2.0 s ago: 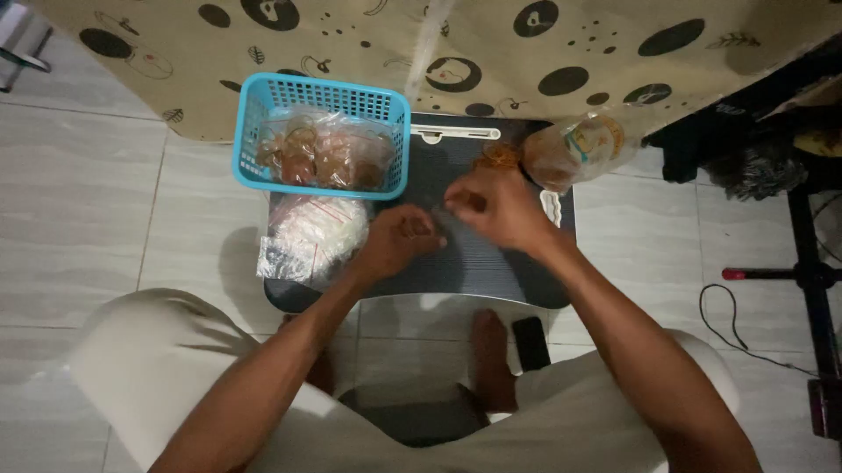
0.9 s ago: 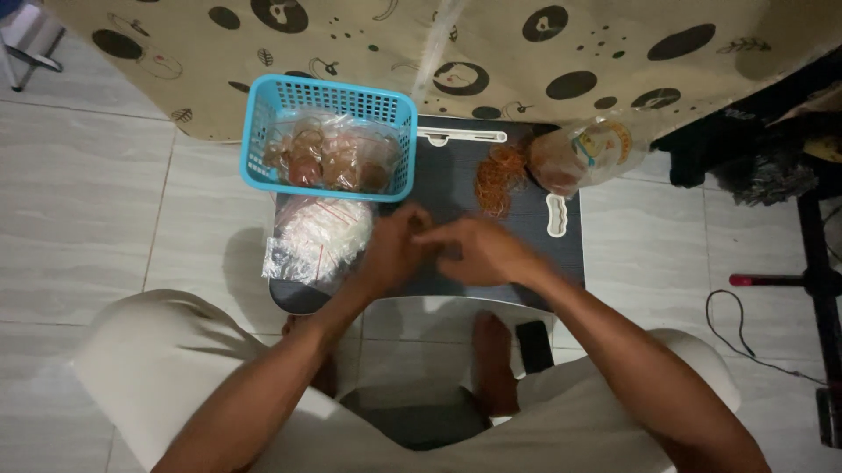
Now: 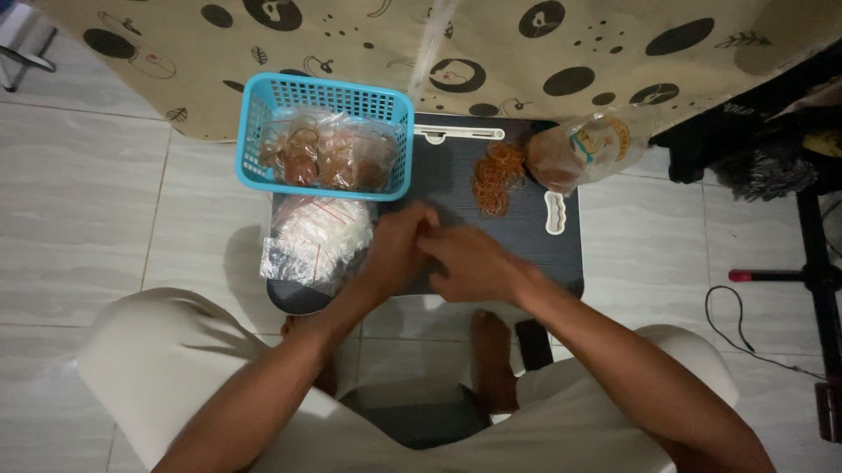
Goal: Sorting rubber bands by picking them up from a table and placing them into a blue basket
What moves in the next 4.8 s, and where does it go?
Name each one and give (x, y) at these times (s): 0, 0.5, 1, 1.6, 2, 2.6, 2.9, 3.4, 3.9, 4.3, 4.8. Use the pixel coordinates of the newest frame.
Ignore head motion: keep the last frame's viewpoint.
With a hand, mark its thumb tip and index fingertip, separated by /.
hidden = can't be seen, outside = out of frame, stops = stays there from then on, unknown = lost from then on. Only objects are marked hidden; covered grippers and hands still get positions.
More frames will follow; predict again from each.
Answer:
small clear plastic bag of rubber bands: (424, 234) (415, 223) (419, 233) (405, 214) (410, 220) (422, 231) (418, 234) (423, 246) (404, 212) (392, 202) (409, 221)
orange rubber band: hidden hidden hidden hidden (465, 222) (432, 227) (418, 232) hidden hidden hidden hidden
orange rubber band: hidden hidden hidden hidden hidden hidden hidden hidden hidden (452, 243) (462, 227)
left hand: (438, 236)/(432, 230) (434, 222)/(422, 213) (432, 228)/(424, 215) (436, 223)/(421, 210) (434, 228)/(422, 216) (431, 233)/(424, 226) (426, 233)/(424, 227) (437, 248)/(436, 233) (426, 211)/(410, 203) (412, 210)/(393, 188) (424, 226)/(414, 208)
right hand: (433, 274)/(417, 257) (453, 219)/(430, 203) (434, 247)/(416, 223) (467, 229)/(464, 233) (468, 230)/(475, 234) (430, 235)/(435, 230) (420, 233)/(431, 241) (432, 283)/(436, 270) (453, 197)/(445, 191) (452, 247)/(457, 246) (465, 233)/(467, 235)

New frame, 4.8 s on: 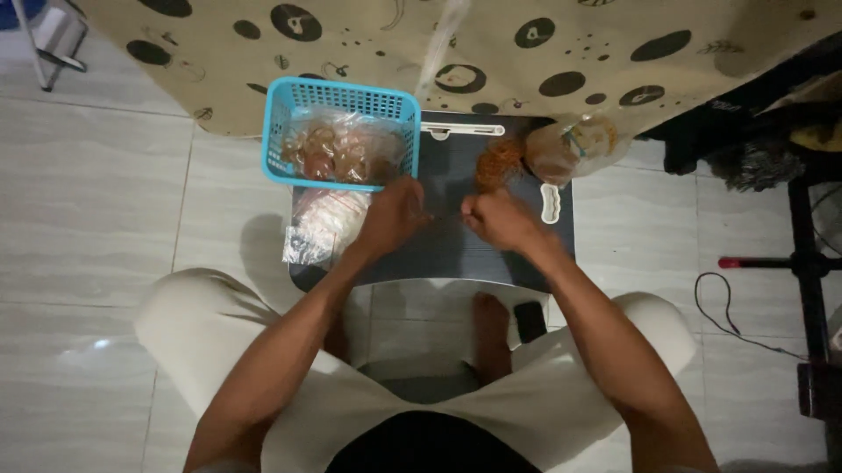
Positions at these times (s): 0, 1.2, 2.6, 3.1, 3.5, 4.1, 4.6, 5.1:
small clear plastic bag of rubber bands: (416, 210) (434, 210) (422, 209) (408, 190) (407, 189) (426, 202) (431, 208) (430, 217)
orange rubber band: hidden hidden hidden hidden hidden (460, 195) (438, 206) hidden
left hand: (429, 215)/(420, 199) (439, 213)/(436, 203) (433, 204)/(424, 194) (431, 197)/(415, 187) (426, 199)/(411, 187) (437, 207)/(430, 201) (440, 213)/(436, 204) (438, 224)/(438, 209)
right hand: (466, 221)/(468, 222) (458, 213)/(454, 210) (431, 219)/(418, 213) (449, 209)/(448, 209) (453, 223)/(457, 224) (466, 196)/(459, 187) (441, 212)/(434, 214) (427, 254)/(428, 240)

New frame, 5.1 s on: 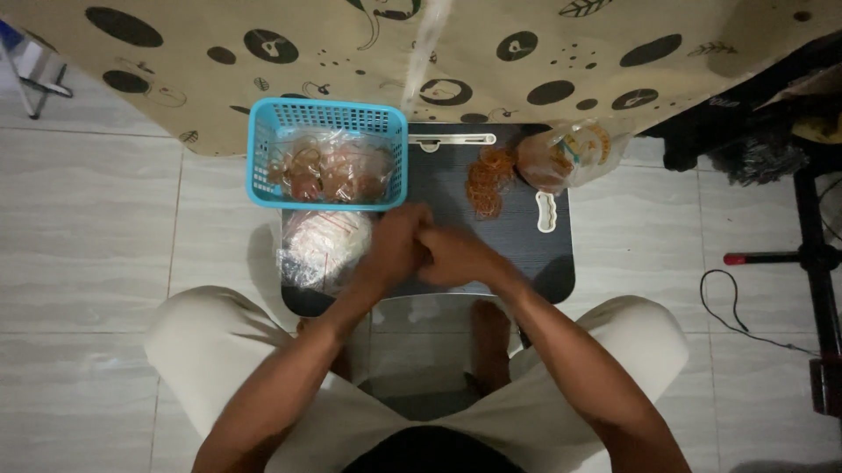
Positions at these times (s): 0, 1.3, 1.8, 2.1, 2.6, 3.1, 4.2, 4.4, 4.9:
small clear plastic bag of rubber bands: (421, 238) (394, 222) (412, 230) (428, 233) (425, 236) (419, 242) (402, 222) (402, 220) (410, 222)
orange rubber band: hidden hidden hidden hidden hidden hidden (428, 255) (434, 243) (442, 216)
left hand: (429, 244)/(428, 229) (403, 225)/(396, 224) (418, 234)/(415, 233) (430, 239)/(429, 240) (434, 239)/(434, 235) (425, 246)/(426, 237) (406, 219)/(401, 220) (407, 222)/(402, 222) (415, 226)/(411, 220)
right hand: (419, 277)/(420, 260) (442, 244)/(446, 249) (450, 221)/(451, 232) (454, 235)/(447, 239) (438, 254)/(425, 249) (427, 275)/(405, 249) (420, 259)/(430, 258) (432, 251)/(439, 251) (442, 225)/(444, 220)

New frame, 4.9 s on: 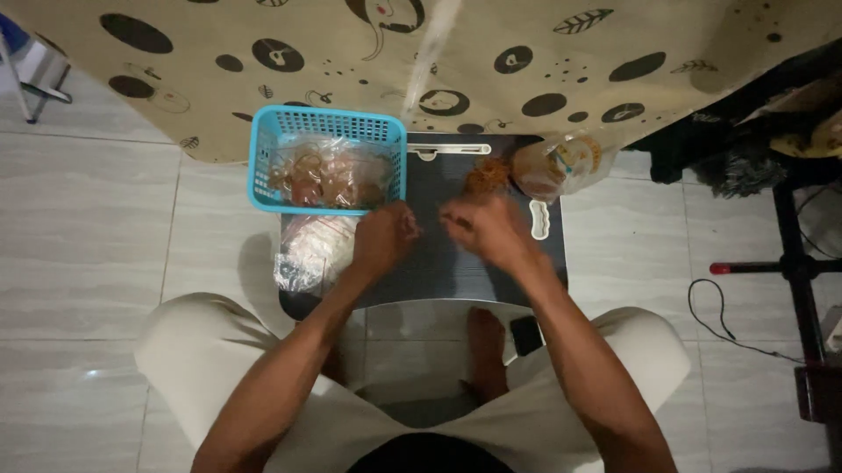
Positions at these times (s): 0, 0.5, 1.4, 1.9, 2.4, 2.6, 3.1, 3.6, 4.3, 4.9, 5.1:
orange rubber band: (442, 221) (421, 232) hidden hidden hidden hidden hidden hidden hidden hidden hidden
orange rubber band: hidden hidden hidden hidden (421, 257) (431, 240) (442, 226) (414, 236) hidden hidden hidden
right hand: (442, 229)/(443, 224) (431, 238)/(425, 234) (427, 252)/(410, 232) (435, 246)/(430, 241) (418, 258)/(429, 258) (428, 254)/(444, 251) (452, 228)/(446, 229) (430, 257)/(414, 238) (415, 269)/(400, 242) (440, 236)/(438, 240) (439, 251)/(432, 251)

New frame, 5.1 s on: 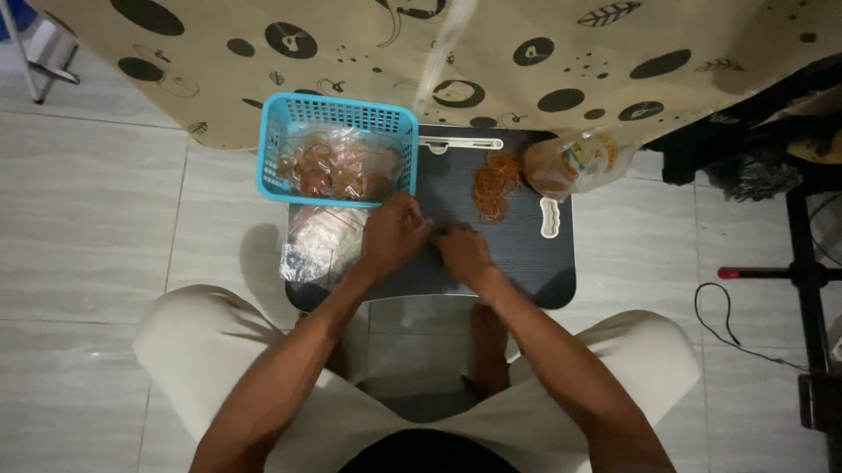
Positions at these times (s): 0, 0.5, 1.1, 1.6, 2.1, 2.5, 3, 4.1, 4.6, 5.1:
small clear plastic bag of rubber bands: (416, 221) (415, 222) (418, 220) (420, 226) (429, 230) (428, 214) (423, 207) (431, 220) (423, 228) (367, 183)
orange rubber band: (438, 239) (444, 242) (440, 217) (421, 221) hidden hidden hidden hidden hidden hidden
left hand: (428, 222)/(415, 218) (425, 221)/(416, 219) (425, 222)/(418, 218) (425, 226)/(421, 220) (431, 247)/(428, 217) (421, 201)/(428, 194) (411, 183)/(416, 190) (424, 200)/(427, 201) (420, 208)/(424, 211) (360, 179)/(359, 175)
right hand: (446, 245)/(440, 245) (457, 245)/(455, 242) (449, 222)/(448, 225) (424, 225)/(415, 215) (432, 254)/(419, 239) (442, 222)/(438, 211) (447, 210)/(443, 206) (436, 207)/(435, 207) (435, 234)/(434, 233) (463, 230)/(460, 235)

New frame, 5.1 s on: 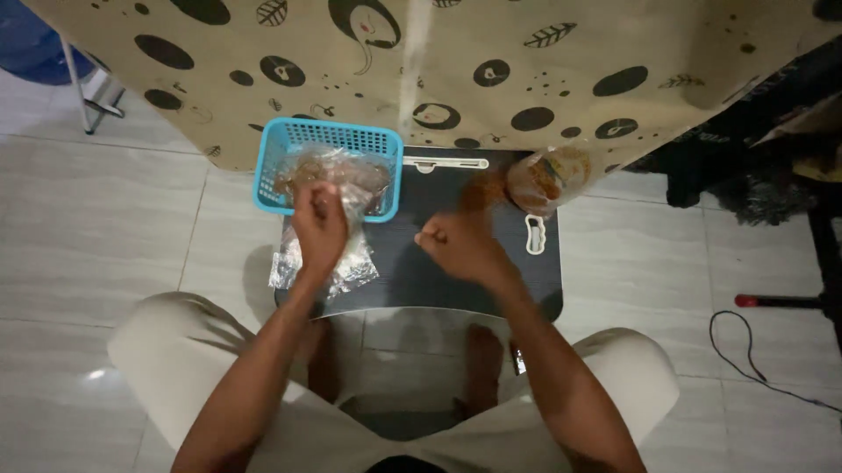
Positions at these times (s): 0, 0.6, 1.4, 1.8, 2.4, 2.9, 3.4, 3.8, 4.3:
small empty clear plastic bag: hidden hidden (306, 253) (378, 281) (407, 287) (417, 286) (412, 284) (417, 282) (407, 284)
left hand: (336, 190)/(336, 187) (325, 245)/(308, 234) (308, 248)/(297, 252) (392, 273)/(382, 267) (420, 274)/(402, 276) (417, 273)/(410, 282) (406, 272)/(397, 283) (428, 291)/(421, 263) (418, 287)/(415, 273)
right hand: (426, 236)/(425, 242) (442, 237)/(444, 238) (473, 266)/(482, 267) (427, 290)/(428, 282) (421, 295)/(423, 291) (408, 291)/(413, 283) (424, 282)/(418, 279) (422, 278)/(414, 265) (416, 300)/(398, 284)

